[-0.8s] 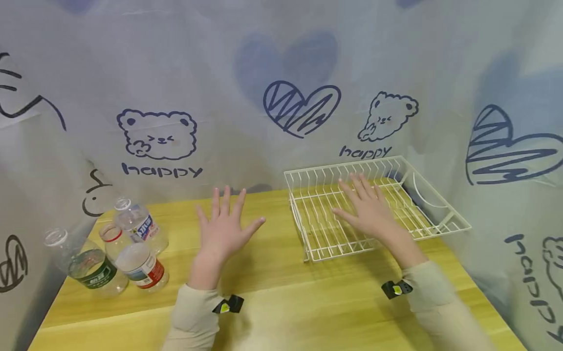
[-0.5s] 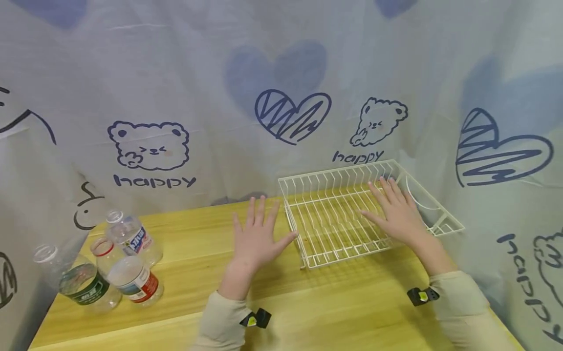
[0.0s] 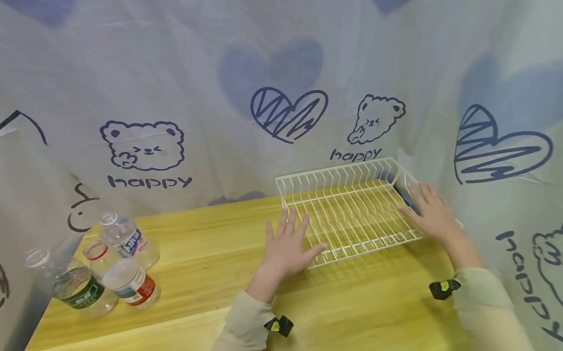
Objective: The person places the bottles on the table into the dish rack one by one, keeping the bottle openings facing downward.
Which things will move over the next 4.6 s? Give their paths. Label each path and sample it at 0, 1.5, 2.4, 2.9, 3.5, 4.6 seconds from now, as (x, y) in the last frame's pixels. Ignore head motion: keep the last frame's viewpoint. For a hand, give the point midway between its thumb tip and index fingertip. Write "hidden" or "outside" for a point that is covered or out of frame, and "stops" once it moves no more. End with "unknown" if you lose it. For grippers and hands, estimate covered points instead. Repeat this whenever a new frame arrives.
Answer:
white wire dish rack: (354, 214) (339, 218) (311, 223) (291, 225) (275, 225) (275, 227)
left hand: (313, 225) (290, 231) (260, 233) (241, 235) (222, 235) (156, 281)
right hand: (395, 194) (386, 202) (359, 209) (344, 213) (335, 216) unknown

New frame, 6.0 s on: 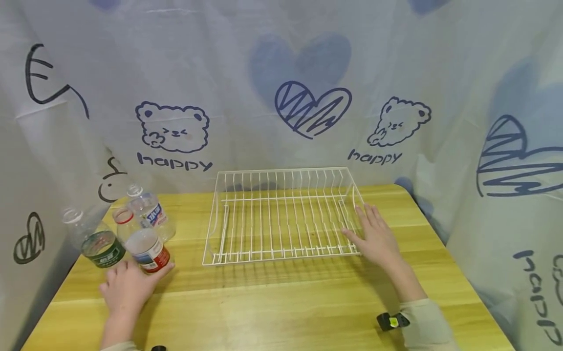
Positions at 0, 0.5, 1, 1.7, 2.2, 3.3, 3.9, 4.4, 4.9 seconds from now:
clear bottle with red label: (143, 243) (148, 239) (161, 227) (204, 205) (242, 204) (283, 216) (286, 219) (287, 212) (290, 204)
left hand: (160, 256) (161, 258) (167, 246) (185, 224) (211, 215) (246, 212) (248, 213) (251, 209) (254, 207)

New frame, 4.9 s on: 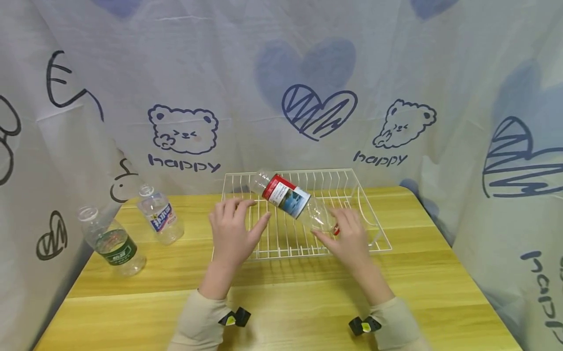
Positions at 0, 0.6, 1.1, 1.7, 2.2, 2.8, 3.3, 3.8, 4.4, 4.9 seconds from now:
clear bottle with red label: (297, 204) (291, 201) (285, 198) (273, 194) (262, 189) (262, 184) (281, 172) (316, 162) (338, 164) (336, 172)
left hand: (262, 207) (271, 196) (273, 187) (264, 186) (253, 176) (256, 168) (275, 158) (309, 147) (331, 150) (329, 158)
right hand: (316, 218) (306, 224) (301, 223) (300, 223) (321, 216) (354, 209) (355, 215) (356, 216) unknown

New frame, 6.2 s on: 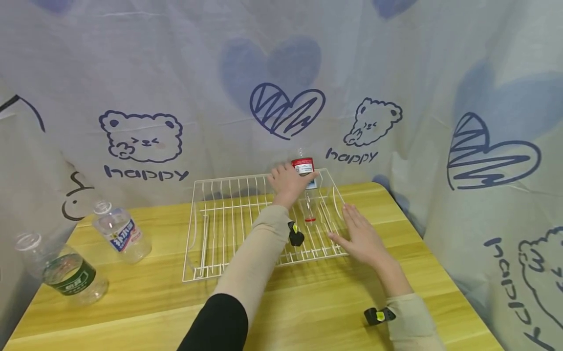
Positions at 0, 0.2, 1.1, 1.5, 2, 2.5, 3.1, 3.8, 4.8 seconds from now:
left hand: (300, 171) (299, 170) (299, 167) (296, 162) (274, 170) (218, 196) (152, 234) (75, 271) (81, 289)

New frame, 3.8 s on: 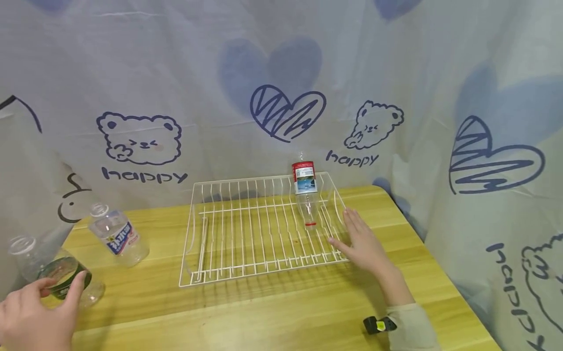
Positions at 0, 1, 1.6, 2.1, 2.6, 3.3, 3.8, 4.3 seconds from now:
clear bottle with green label: (62, 275) (61, 275) (64, 272) (72, 260) (122, 235) (188, 228) (216, 229) (234, 237)
left hand: (71, 276) (77, 293) (91, 286) (79, 276) (97, 256) (154, 242) (177, 239) (195, 238)

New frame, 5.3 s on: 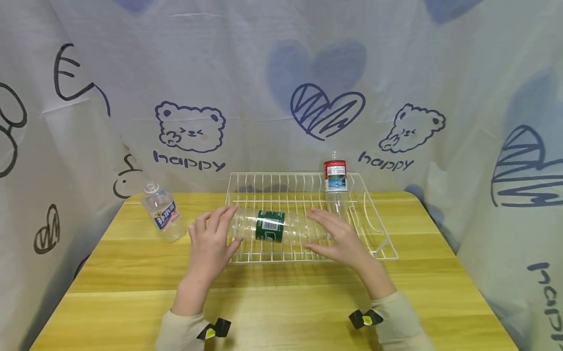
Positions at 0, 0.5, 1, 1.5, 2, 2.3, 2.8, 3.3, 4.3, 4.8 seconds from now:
clear bottle with green label: (275, 227) (287, 214) (292, 204) (287, 206) (283, 199) (277, 188) (283, 180) (294, 174) (304, 177) (304, 182)
left hand: (241, 221) (246, 214) (266, 207) (264, 191) (265, 181) (262, 172) (273, 161) (286, 154) (302, 159) (302, 162)
right hand: (303, 229) (311, 224) (314, 221) (305, 227) (306, 223) (327, 218) (358, 214) (360, 219) stops

